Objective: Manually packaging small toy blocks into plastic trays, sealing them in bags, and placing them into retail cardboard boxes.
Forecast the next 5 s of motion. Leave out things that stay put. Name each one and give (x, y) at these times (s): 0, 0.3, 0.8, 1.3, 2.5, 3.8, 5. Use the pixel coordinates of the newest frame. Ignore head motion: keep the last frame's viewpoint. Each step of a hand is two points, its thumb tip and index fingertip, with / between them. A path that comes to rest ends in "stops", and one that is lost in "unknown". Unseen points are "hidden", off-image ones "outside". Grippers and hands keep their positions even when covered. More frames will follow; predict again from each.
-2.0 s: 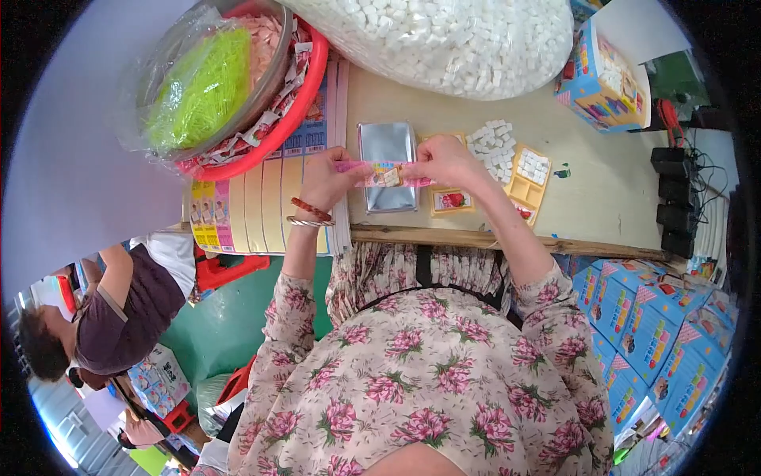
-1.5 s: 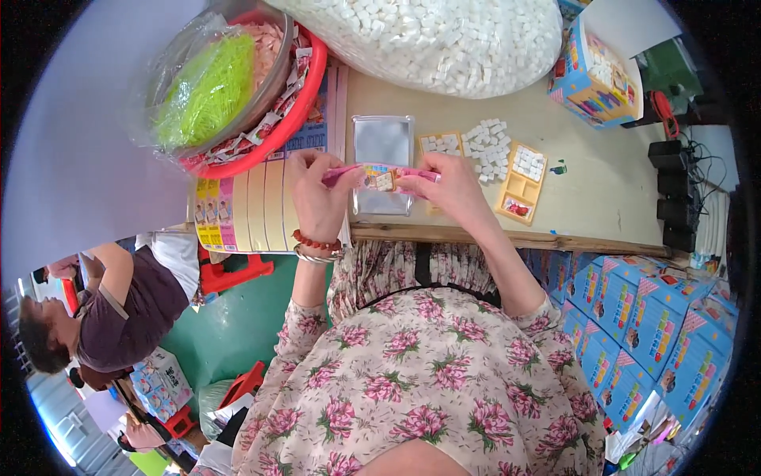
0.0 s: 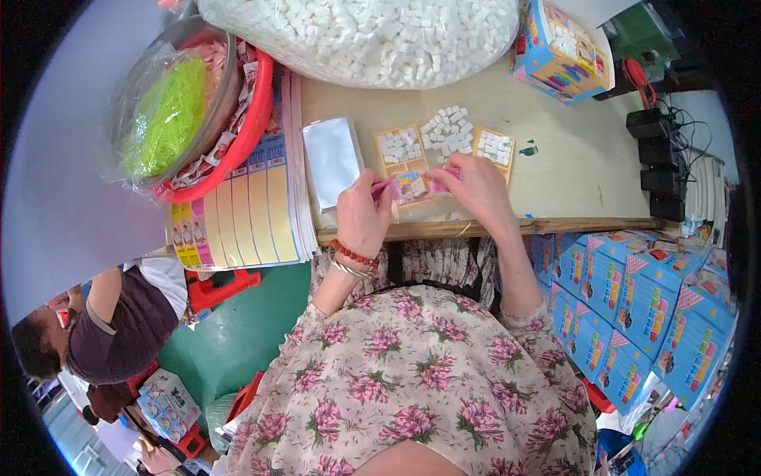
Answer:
pink label strip: (410, 186) (409, 180) (410, 177) (414, 177) (388, 206) (396, 188) (572, 79)
clear plastic tray lid: (408, 176) (406, 169) (408, 165) (413, 171) (391, 183) (391, 170) (559, 53)
yellow tray of white blocks: (405, 165) (405, 165) (405, 165) (414, 171) (391, 183) (390, 170) (552, 55)
left hand: (391, 187)/(382, 186) (385, 180)/(375, 181) (396, 182)/(382, 174) (401, 191)/(374, 172) (367, 210)/(356, 179) (385, 186)/(384, 180) (428, 174)/(418, 139)
right hand: (433, 175)/(453, 179) (425, 167)/(443, 170) (419, 168)/(444, 170) (432, 169)/(449, 169) (411, 210)/(413, 200) (436, 168)/(459, 142) (579, 85)/(582, 75)

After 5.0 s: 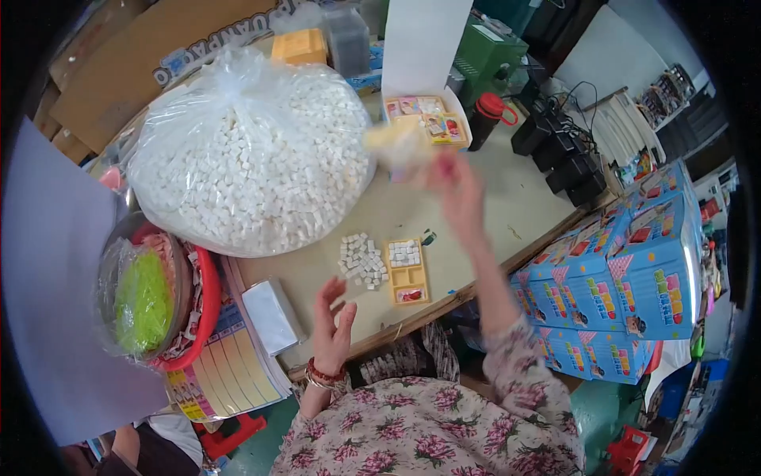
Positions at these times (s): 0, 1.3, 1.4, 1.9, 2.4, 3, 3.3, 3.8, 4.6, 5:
pink label strip: (428, 165) (436, 125) (436, 125) (436, 125) hidden hidden hidden hidden hidden hidden
clear plastic tray lid: (408, 151) (428, 126) (428, 126) (428, 126) hidden hidden hidden hidden hidden hidden
yellow tray of white blocks: (408, 151) (423, 126) stops
pink label strip: hidden hidden hidden hidden hidden hidden hidden (194, 395) (190, 396) (151, 396)
left hand: (348, 303)/(331, 279) (316, 350)/(312, 340) (319, 349)/(317, 338) (302, 355)/(303, 352) (271, 364)/(260, 355) (237, 410)/(238, 414) (229, 419)/(224, 417) (214, 415)/(213, 412) (208, 410)/(209, 409) (213, 425)/(213, 424)
right hand: (436, 167)/(435, 156) (447, 82)/(444, 78) (451, 88)/(449, 83) (412, 255)/(409, 249) (317, 334)/(317, 330) (270, 358)/(269, 353) (257, 397)/(255, 392) (206, 409)/(204, 408) (191, 401)/(186, 399) (164, 408)/(155, 408)

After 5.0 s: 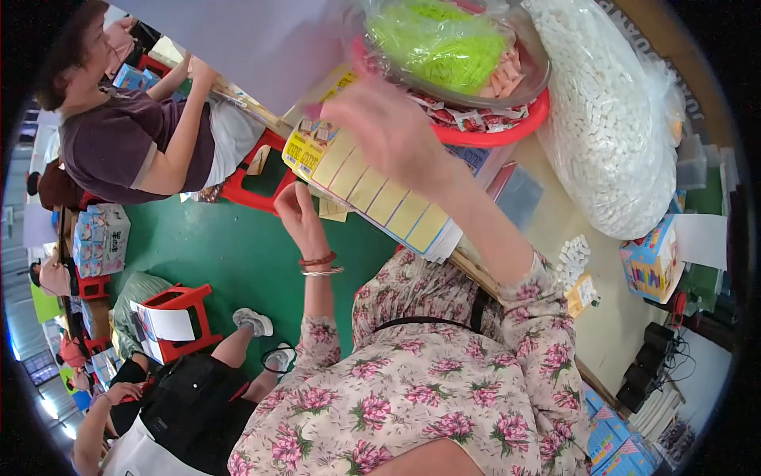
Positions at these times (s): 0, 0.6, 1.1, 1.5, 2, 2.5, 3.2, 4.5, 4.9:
pink label strip: (345, 95) (450, 243) (530, 196) (501, 226) (500, 203) (497, 205) (499, 206) (505, 287) (496, 293)
clear plastic tray lid: hidden hidden hidden hidden (507, 203) (507, 203) (509, 201) (512, 268) (500, 283)
left hand: (301, 186)/(295, 182) (435, 202)/(443, 185) (483, 179)/(483, 157) (504, 208)/(500, 192) (494, 187)/(488, 174) (494, 187)/(478, 175) (489, 187)/(473, 182) (500, 267)/(499, 261) (507, 279)/(491, 282)
right hand: (346, 123)/(339, 110) (493, 266)/(481, 240) (531, 221)/(531, 225) (531, 245)/(534, 243) (527, 216)/(531, 217) (520, 217)/(523, 224) (523, 221)/(531, 229) (530, 282)/(530, 276) (512, 289)/(502, 273)

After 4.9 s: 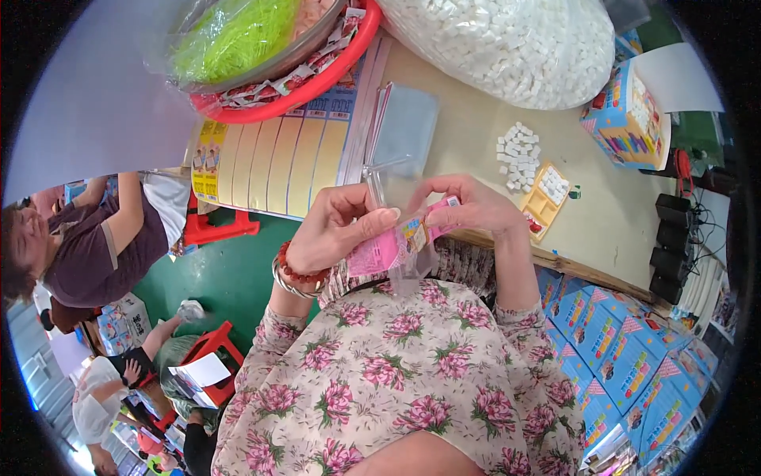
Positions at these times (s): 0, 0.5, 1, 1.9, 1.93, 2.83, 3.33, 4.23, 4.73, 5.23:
pink label strip: (410, 234) (406, 243) (410, 236) (463, 220) (463, 225) (431, 241) (437, 243) (437, 225) (432, 225) (430, 216)
clear plastic tray lid: (401, 224) (399, 234) (402, 219) (470, 207) (469, 210) (429, 222) (432, 221) (436, 210) stops
left hand: (395, 219)/(383, 229) (397, 213)/(383, 225) (390, 202)/(350, 215) (401, 122)/(379, 85) (402, 123)/(383, 93) (434, 227)/(405, 230) (415, 221)/(410, 225) (418, 192)/(398, 213) (415, 203)/(412, 210) (404, 190)/(389, 204)
right hand: (426, 223)/(413, 209) (418, 234)/(402, 219) (428, 227)/(418, 219) (488, 229)/(491, 224) (488, 233)/(491, 227) (449, 224)/(442, 219) (454, 215)/(450, 219) (457, 204)/(458, 210) (453, 205)/(450, 201) (457, 213)/(458, 199)

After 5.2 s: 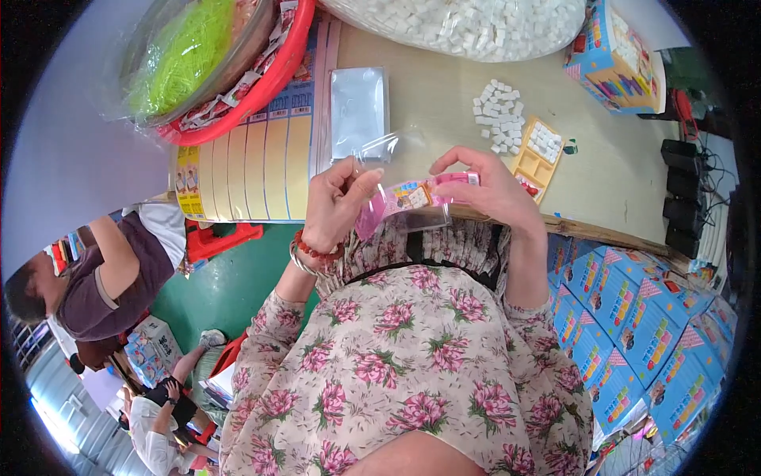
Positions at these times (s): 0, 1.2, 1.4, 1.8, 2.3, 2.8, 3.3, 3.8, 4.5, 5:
pink label strip: (409, 196) (516, 190) (530, 197) (538, 210) (533, 173) (538, 173) (536, 184) (473, 182) (484, 164) (461, 176)
clear plastic tray lid: (410, 184) (515, 186) (528, 194) (521, 204) (526, 161) (528, 162) (514, 168) (450, 165) (480, 143) (434, 157)
yellow tray of white blocks: (536, 161) (536, 161) (536, 161) (536, 161) (536, 161) (536, 161) (522, 170) (459, 165) (485, 143) (441, 157)
left hand: (376, 174)/(364, 191) (355, 100)/(328, 103) (346, 90)/(312, 74) (505, 200)/(501, 181) (511, 157)/(505, 141) (513, 166)/(503, 126) (509, 173)/(491, 129) (447, 176)/(424, 124) (426, 161)/(415, 129) (433, 174)/(434, 159)
right hand: (437, 189)/(437, 173) (546, 189)/(544, 191) (557, 200)/(556, 203) (555, 212)/(555, 209) (540, 174)/(547, 175) (539, 172)/(546, 179) (553, 185)/(546, 177) (469, 191)/(462, 180) (494, 173)/(488, 157) (477, 178)/(482, 148)

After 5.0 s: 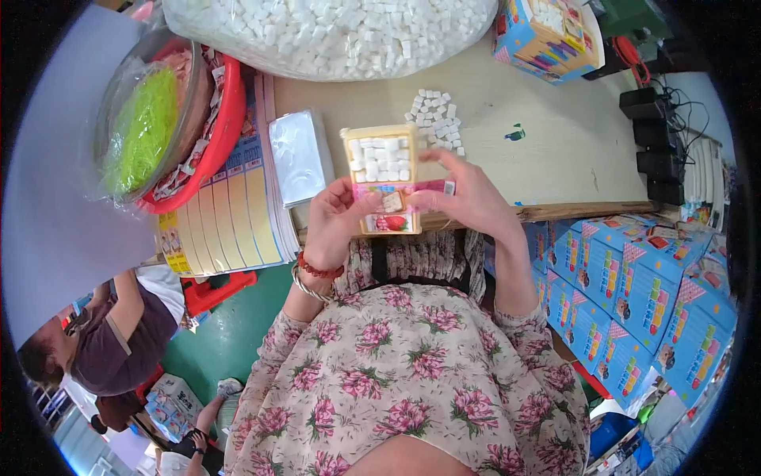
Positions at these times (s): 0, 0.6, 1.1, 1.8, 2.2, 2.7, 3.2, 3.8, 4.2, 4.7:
pink label strip: (390, 198) (388, 180) (499, 123) (558, 129) (587, 133) stops
clear plastic tray lid: (383, 180) (362, 162) (489, 96) outside (587, 126) stops
yellow tray of white blocks: (383, 180) (367, 160) (494, 95) outside (587, 126) stops
blue retail box with white flap: (548, 38) (548, 38) (548, 38) (548, 38) (543, 30) (547, 102) (552, 137) (548, 137) (547, 145) (538, 141)
left hand: (378, 198)/(377, 184) (380, 193)/(373, 173) (435, 165)/(414, 117) (408, 216)/(409, 199) (449, 168)/(449, 145) (482, 180)/(483, 134) (539, 183)/(562, 148) (551, 165)/(565, 127) (553, 155)/(568, 122) (535, 80)/(524, 81)
right hand: (421, 191)/(422, 161) (407, 187)/(425, 155) (509, 126)/(517, 109) outside (584, 41)/(586, 47) (577, 140)/(574, 154) (584, 142)/(583, 127) (590, 146)/(584, 124) (559, 89)/(559, 81) (562, 108)/(557, 94)

